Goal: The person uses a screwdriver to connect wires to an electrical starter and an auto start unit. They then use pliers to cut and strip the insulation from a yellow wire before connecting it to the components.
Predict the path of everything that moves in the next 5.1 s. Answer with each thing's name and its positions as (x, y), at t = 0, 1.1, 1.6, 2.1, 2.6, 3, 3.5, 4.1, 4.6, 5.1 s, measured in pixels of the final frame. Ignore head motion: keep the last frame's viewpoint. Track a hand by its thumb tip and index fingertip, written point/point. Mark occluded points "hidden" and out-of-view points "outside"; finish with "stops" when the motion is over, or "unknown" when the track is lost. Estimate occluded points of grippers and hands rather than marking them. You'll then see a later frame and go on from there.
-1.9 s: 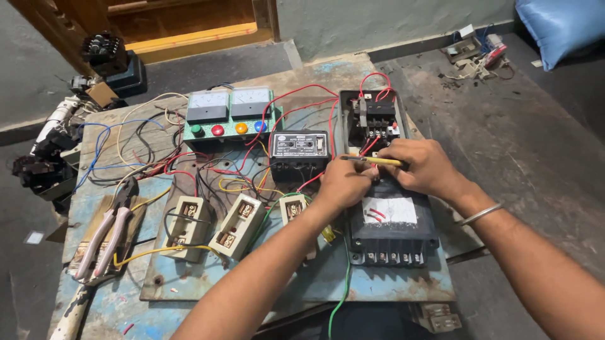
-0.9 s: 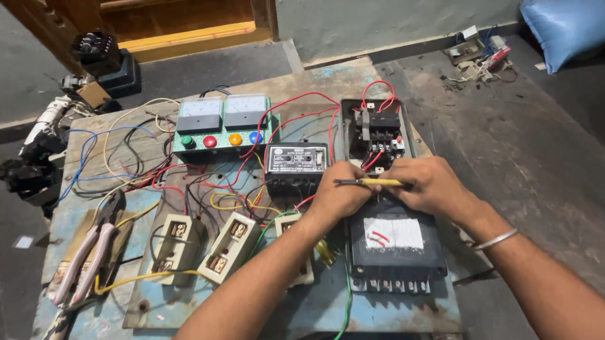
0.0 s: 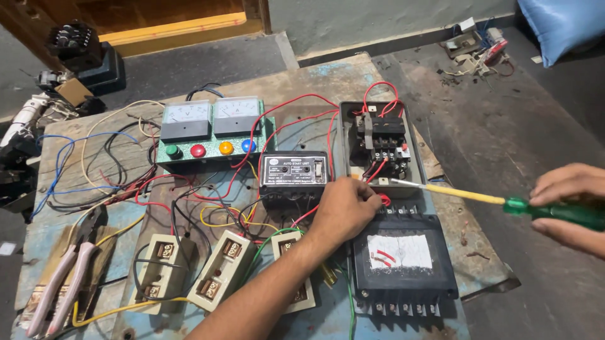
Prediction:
screwdriver with green handle and yellow shaft: (501, 201) (437, 169) (434, 183) (425, 167) (424, 168) (419, 169) (417, 169) (419, 166) (411, 167) (399, 149)
right hand: (536, 225)/(535, 199) (530, 105)/(471, 146) (497, 129)/(474, 181) (473, 86)/(453, 126) (532, 114)/(459, 124) (517, 107)/(447, 115) (498, 128)/(453, 115) (486, 117)/(443, 117) (467, 126)/(424, 144) (445, 69)/(403, 99)

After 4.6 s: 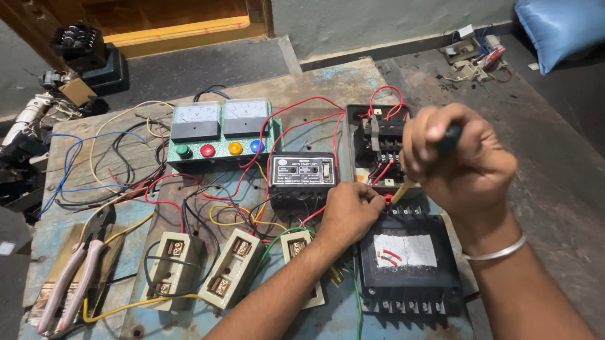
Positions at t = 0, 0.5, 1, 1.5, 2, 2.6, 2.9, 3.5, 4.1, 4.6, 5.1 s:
screwdriver with green handle and yellow shaft: (423, 168) (410, 151) (432, 165) (428, 164) (485, 178) (444, 154) (430, 141) (425, 141) (426, 141) (432, 144) (437, 145)
left hand: (380, 198)/(376, 200) (380, 198)/(376, 198) (383, 197)/(377, 198) (383, 197)/(379, 193) (376, 181)/(373, 182) (359, 190)/(363, 178) (361, 190)/(361, 178) (371, 187)/(364, 181) (375, 198)/(372, 186) (387, 200)/(366, 193) (378, 204)/(370, 186)
right hand: (479, 128)/(436, 146) (458, 73)/(415, 101) (517, 108)/(461, 117) (508, 95)/(453, 110) (579, 135)/(558, 166) (504, 85)/(490, 118) (465, 59)/(460, 91) (455, 55)/(448, 89) (460, 55)/(451, 89) (465, 62)/(458, 92) (477, 64)/(467, 98)

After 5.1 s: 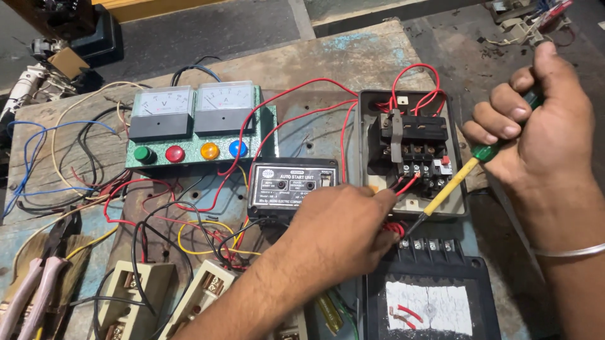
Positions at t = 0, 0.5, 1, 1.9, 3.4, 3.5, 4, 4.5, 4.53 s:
screwdriver with green handle and yellow shaft: (475, 161) (472, 162) (482, 164) (595, 212) outside (599, 241) (594, 248) (591, 249) (589, 249)
left hand: (387, 242)/(378, 214) (393, 255)/(406, 240) (397, 244)/(406, 229) (403, 244)/(388, 208) (393, 244)/(396, 228) (396, 250)/(399, 237) (399, 256)/(391, 226) (399, 246)/(385, 218) (399, 247)/(385, 220)
right hand: (556, 44)/(531, 96) (558, 44)/(529, 100) (594, 56)/(553, 104) outside outside outside outside outside outside

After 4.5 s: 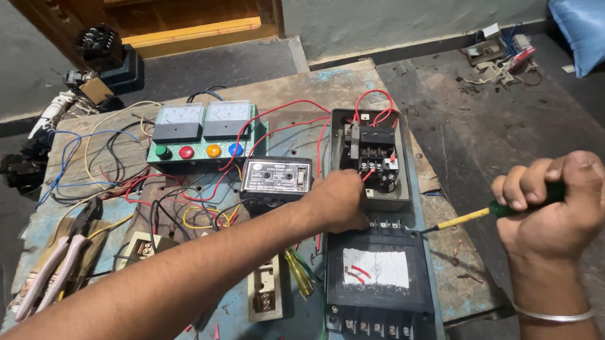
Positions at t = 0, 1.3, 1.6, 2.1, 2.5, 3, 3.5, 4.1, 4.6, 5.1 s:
screwdriver with green handle and yellow shaft: (490, 211) (483, 208) (484, 209) (477, 205) (519, 204) (510, 206) (431, 211) hidden hidden (421, 187)
short coiled red wire: hidden hidden hidden hidden hidden (345, 211) (347, 206) (355, 206) (363, 210) (366, 213)
left hand: (364, 225)/(354, 206) (360, 219)/(354, 205) (358, 212)/(354, 204) (372, 205)/(375, 195) (354, 207)/(357, 195) (322, 208)/(328, 202) (335, 200)/(335, 191) (349, 192)/(355, 183) (349, 215)/(355, 204) (341, 233)/(347, 216)
right hand: (579, 157)/(551, 187) (570, 157)/(546, 187) (567, 158)/(548, 186) (562, 151)/(537, 184) (587, 167)/(574, 203) (568, 165)/(560, 175) (421, 180)/(423, 171) (374, 216)/(378, 199) (374, 215)/(370, 203) (378, 220)/(376, 207)

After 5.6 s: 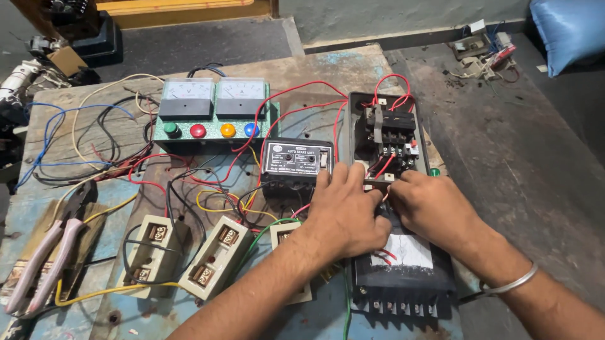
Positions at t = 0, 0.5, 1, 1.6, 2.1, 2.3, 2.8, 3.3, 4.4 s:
left hand: (381, 225)/(371, 203) (379, 193)/(369, 184) (370, 216)/(365, 207) (379, 209)/(369, 192) (391, 197)/(381, 176) (379, 186)/(373, 152) (383, 188)/(375, 132) (380, 191)/(373, 127) (377, 189)/(382, 138)
right hand: (394, 201)/(397, 198) (397, 192)/(399, 182) (395, 198)/(405, 190) (394, 198)/(403, 185) (393, 196)/(403, 177) (395, 196)/(405, 179) (394, 195)/(403, 178) (394, 197)/(412, 183) (396, 200)/(424, 193)

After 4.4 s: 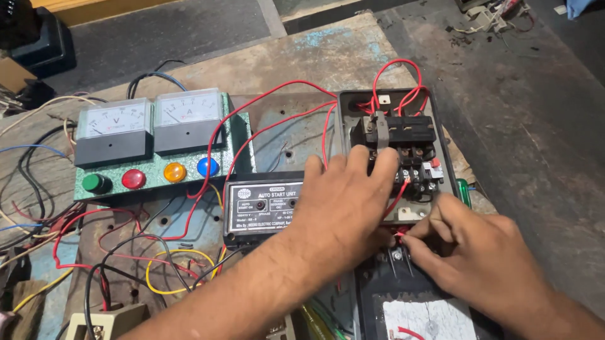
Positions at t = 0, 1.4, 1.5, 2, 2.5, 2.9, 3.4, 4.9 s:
short coiled red wire: (400, 234) (416, 240) (413, 237) (412, 241) (412, 238) (411, 235) (401, 242) (403, 242)
left hand: (383, 239)/(385, 170) (402, 242)/(392, 225) (399, 233)/(383, 222) (400, 241)/(386, 229) (396, 252)/(397, 241) (394, 239)/(389, 233) (359, 244)/(375, 238) (377, 304)/(380, 274)
right hand: (408, 243)/(446, 236) (427, 233)/(422, 215) (428, 233)/(421, 215) (427, 239)/(423, 224) (423, 242)/(419, 222) (416, 245)/(425, 220) (418, 250)/(415, 236) (420, 256)/(415, 241)

